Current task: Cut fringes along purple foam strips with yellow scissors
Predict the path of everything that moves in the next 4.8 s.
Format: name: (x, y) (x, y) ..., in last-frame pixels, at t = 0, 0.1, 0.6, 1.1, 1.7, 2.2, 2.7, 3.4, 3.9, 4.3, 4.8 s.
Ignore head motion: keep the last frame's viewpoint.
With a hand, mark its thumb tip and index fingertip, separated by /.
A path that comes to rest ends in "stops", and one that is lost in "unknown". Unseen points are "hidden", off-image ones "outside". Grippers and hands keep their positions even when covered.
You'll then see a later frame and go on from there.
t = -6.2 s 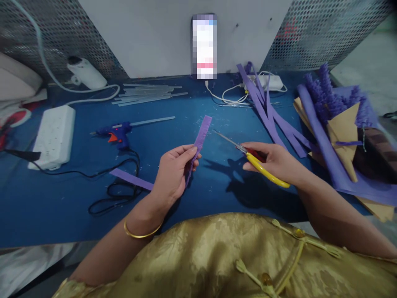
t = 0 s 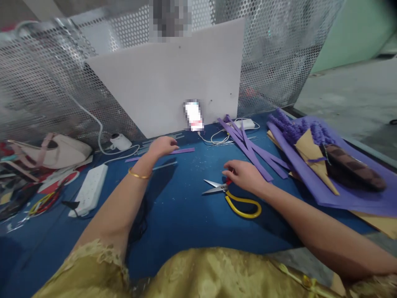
purple foam strip: hidden hidden (247, 152) (248, 146) (194, 177) (152, 189) (170, 193) (168, 191) (172, 182) (214, 186) (241, 162)
left hand: (184, 150)/(182, 148) (192, 160)/(191, 156) (204, 189)/(207, 189) (198, 186)/(202, 189) (200, 185)/(204, 188) (198, 184)/(200, 185) (197, 182)/(199, 185) (190, 180)/(194, 181) (180, 174)/(182, 175) (200, 182)/(202, 184) (177, 173)/(176, 180)
right hand: (223, 172)/(225, 169) (228, 168)/(229, 162) (248, 159)/(251, 153) (247, 156)/(251, 150) (213, 189)/(215, 194) (216, 190)/(223, 196) (217, 182)/(227, 190) (216, 184)/(216, 179) (231, 158)/(226, 162) (213, 181)/(215, 188) (233, 156)/(230, 159)

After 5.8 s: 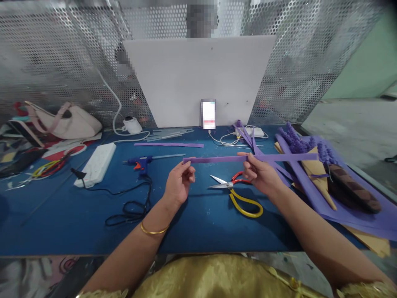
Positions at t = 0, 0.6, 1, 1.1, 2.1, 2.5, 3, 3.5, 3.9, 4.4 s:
purple foam strip: (249, 158) (250, 161) (260, 159) (258, 162) (270, 163) (270, 163) (273, 164) (273, 164) (275, 165) (276, 166)
left hand: (193, 163)/(191, 165) (202, 167)/(201, 164) (191, 161)/(193, 160) (194, 161)/(197, 162) (209, 174)/(211, 177) (210, 176)/(212, 179) (207, 174)/(208, 178) (209, 175)/(207, 180) (199, 165)/(199, 171) (201, 165)/(199, 170)
right hand: (247, 154)/(239, 156) (243, 156)/(240, 168) (245, 154)/(243, 168) (242, 158)/(241, 172) (240, 160)/(242, 175) (238, 161)/(241, 176) (238, 161)/(241, 176) (238, 161)/(241, 176) (240, 160)/(243, 175) (242, 158)/(243, 174)

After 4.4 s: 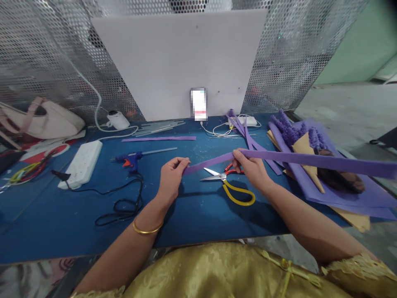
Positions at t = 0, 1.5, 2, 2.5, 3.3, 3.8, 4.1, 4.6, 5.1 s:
yellow and red handled scissors: (229, 180) (227, 176) (223, 173) (220, 174) (216, 175) (216, 175) (220, 171) stops
purple foam strip: (267, 155) (211, 191) (210, 190) (213, 191) (212, 195) (212, 195) (214, 191) (219, 193) (233, 191)
left hand: (191, 158)/(190, 164) (187, 156)/(185, 157) (188, 156)/(185, 157) (195, 161)/(191, 163) (197, 162)/(192, 165) (197, 163)/(192, 165) (194, 161)/(190, 164) (203, 166)/(200, 169) (217, 176)/(213, 180)
right hand: (233, 149)/(235, 165) (235, 182)/(226, 168) (232, 179)/(220, 162) (214, 183)/(215, 168) (212, 187)/(212, 169) (212, 186)/(212, 170) (215, 179)/(217, 165) (223, 170)/(220, 165) (213, 172)/(215, 177)

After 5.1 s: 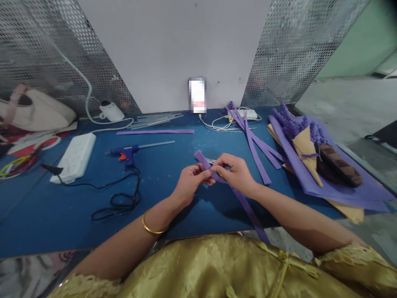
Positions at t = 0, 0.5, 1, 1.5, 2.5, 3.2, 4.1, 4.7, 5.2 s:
purple foam strip: (232, 185) (229, 184) (212, 167) (190, 157) (178, 152) (185, 154) (186, 174) (197, 166) (194, 160)
left hand: (216, 171)/(212, 174) (207, 163)/(204, 167) (188, 153)/(186, 157) (191, 152)/(189, 155) (187, 152)/(184, 150) (175, 144)/(175, 149) (190, 151)/(187, 159) (195, 155)/(193, 159) (193, 155)/(191, 157)
right hand: (212, 166)/(214, 172) (225, 154)/(224, 149) (218, 173)/(224, 181) (223, 165)/(227, 171) (226, 159)/(228, 165) (228, 171)/(225, 163) (228, 173)/(227, 164) (228, 172)/(227, 164) (215, 174)/(217, 180)

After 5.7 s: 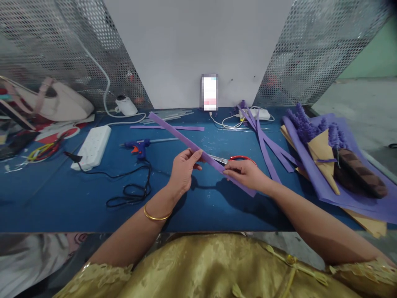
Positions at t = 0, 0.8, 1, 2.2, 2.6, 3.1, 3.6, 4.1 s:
purple foam strip: (202, 154) (189, 147) (180, 143) (152, 156) (177, 150) (185, 143) (197, 139) (203, 161)
left hand: (204, 150)/(202, 154) (204, 152)/(200, 150) (194, 145)/(189, 143) (197, 146)/(196, 149) (203, 150)/(204, 153) (146, 127)/(151, 134) (198, 145)/(196, 132) (214, 167)/(207, 168)
right hand: (223, 171)/(226, 177) (225, 170)/(229, 175) (233, 159)/(233, 163) (248, 144)/(243, 147) (226, 166)/(228, 164) (237, 156)/(237, 149) (233, 160)/(232, 152) (233, 159)/(233, 153)

